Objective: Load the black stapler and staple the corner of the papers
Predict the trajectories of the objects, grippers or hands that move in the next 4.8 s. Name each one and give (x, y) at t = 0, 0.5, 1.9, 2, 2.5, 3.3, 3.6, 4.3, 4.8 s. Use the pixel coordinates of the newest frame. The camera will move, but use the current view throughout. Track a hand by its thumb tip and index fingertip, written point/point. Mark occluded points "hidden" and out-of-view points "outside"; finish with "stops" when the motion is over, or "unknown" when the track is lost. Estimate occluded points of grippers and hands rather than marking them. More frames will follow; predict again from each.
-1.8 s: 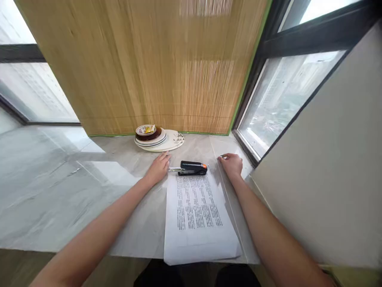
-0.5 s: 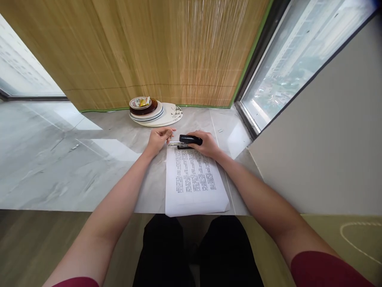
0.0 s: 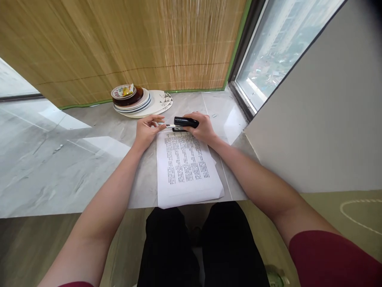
black stapler: (185, 124) (182, 128) (184, 127) (182, 128) (185, 123) (200, 117) (197, 121) (191, 124) (189, 126)
stack of printed papers: (186, 166) (186, 166) (186, 166) (186, 166) (186, 166) (173, 157) (171, 158) (171, 163) (174, 163)
left hand: (168, 126)/(165, 119) (174, 133)/(170, 125) (174, 132)/(169, 119) (174, 132)/(169, 120) (172, 125)/(167, 121) (174, 134)/(178, 125) (175, 136)/(186, 129) (180, 142)/(190, 135) (180, 143)/(191, 136)
right hand: (183, 127)/(181, 120) (181, 130)/(177, 125) (182, 130)/(179, 123) (179, 131)/(175, 124) (182, 125)/(181, 117) (198, 120)/(194, 112) (196, 125)/(190, 117) (190, 125)/(180, 119) (189, 126)/(178, 122)

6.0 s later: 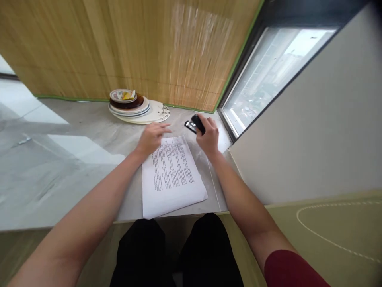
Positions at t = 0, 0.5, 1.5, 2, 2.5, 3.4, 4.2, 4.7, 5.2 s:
black stapler: (196, 124) (180, 155) (180, 159) (180, 159) (180, 159) (189, 133) (183, 141) stops
stack of printed papers: (171, 174) (171, 174) (171, 174) (171, 174) (171, 174) (186, 170) (176, 174) stops
left hand: (162, 135)/(172, 135) (141, 127)/(149, 128) (135, 129)/(140, 128) (146, 133)/(151, 129) (145, 134)/(152, 132) (171, 150)/(172, 144) (171, 150)/(171, 137) stops
right hand: (196, 129)/(194, 115) (181, 160)/(180, 148) (159, 142)/(157, 135) (172, 141)/(170, 135) (171, 147)/(171, 151) (188, 134)/(187, 123) (178, 141)/(177, 132) (191, 133)/(193, 133) (184, 137)/(185, 133)

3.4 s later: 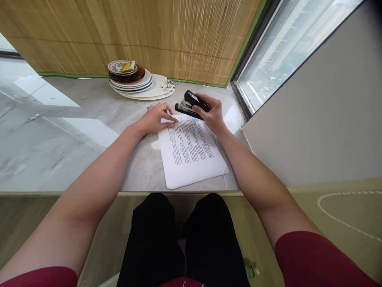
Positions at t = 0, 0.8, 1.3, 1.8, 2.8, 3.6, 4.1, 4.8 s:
black stapler: (193, 105) (186, 115) (188, 115) (187, 114) (181, 106) (183, 111) stops
stack of printed papers: (190, 148) (181, 152) stops
small strip of staples: hidden hidden hidden hidden hidden (166, 104) (171, 107) (215, 108)
left hand: (175, 128)/(176, 122) (175, 128)/(174, 114) (174, 126)/(173, 115) (174, 126)/(172, 115) (162, 101)/(167, 101) (168, 101)/(161, 87) (168, 99)/(166, 97) (153, 110)/(154, 110)
right hand: (192, 107)/(191, 96) (182, 118)/(181, 107) (197, 109)/(199, 108) (189, 112)/(190, 108) (182, 114)/(177, 107) (180, 113)/(182, 100) (177, 113)/(171, 106) (207, 102)/(209, 99)

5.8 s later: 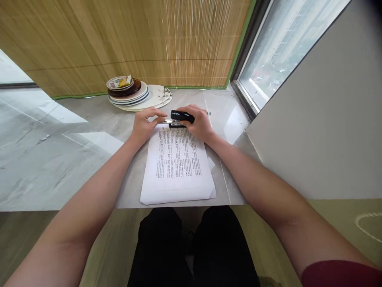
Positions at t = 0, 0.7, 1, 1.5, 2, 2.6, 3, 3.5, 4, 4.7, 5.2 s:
black stapler: (181, 119) (188, 122) (189, 121) (193, 120) (192, 118) (192, 121) (192, 121) (192, 120) (191, 118) (191, 122) (194, 117)
left hand: (166, 117)/(167, 117) (169, 123)/(166, 118) (170, 123)/(166, 117) (170, 121)/(167, 118) (168, 117)/(167, 115) (170, 120)/(168, 118) (171, 122)/(168, 119) (169, 123)/(167, 121) (171, 125)/(170, 125) (171, 124)/(171, 123) (169, 122)/(168, 115)

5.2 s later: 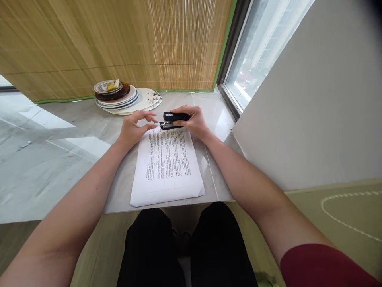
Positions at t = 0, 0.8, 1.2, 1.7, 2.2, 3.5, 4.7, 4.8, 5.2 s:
black stapler: (175, 120) (193, 110) (190, 120) (189, 124) (181, 128) (179, 130) (193, 116) (179, 125) (178, 141)
stack of printed papers: (167, 164) (164, 163) (162, 161) (157, 164) (160, 167) (158, 165) stops
left hand: (158, 125)/(157, 118) (165, 136)/(166, 132) (170, 141)/(175, 132) (167, 143)/(177, 135) (168, 148)/(180, 139) (168, 148)/(180, 138) (165, 146)/(172, 136) (161, 138)/(169, 130) (139, 122)/(148, 118)
right hand: (173, 124)/(169, 114) (192, 112)/(190, 102) (189, 122)/(185, 114) (188, 126)/(183, 117) (178, 131)/(172, 122) (174, 131)/(167, 127) (191, 121)/(190, 106) (178, 128)/(175, 114) (176, 144)/(171, 134)

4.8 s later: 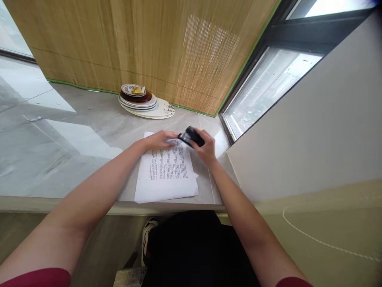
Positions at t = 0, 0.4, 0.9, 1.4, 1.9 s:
black stapler: (192, 138) (188, 150) (184, 152) stops
left hand: (173, 144)/(180, 140) (157, 126)/(165, 125) (144, 119)/(150, 119) (131, 113)/(130, 110) (156, 128)/(161, 129)
right hand: (191, 140)/(191, 129) (187, 153)/(185, 143) (175, 137)/(178, 131) (152, 136)/(147, 131) (184, 140)/(179, 139)

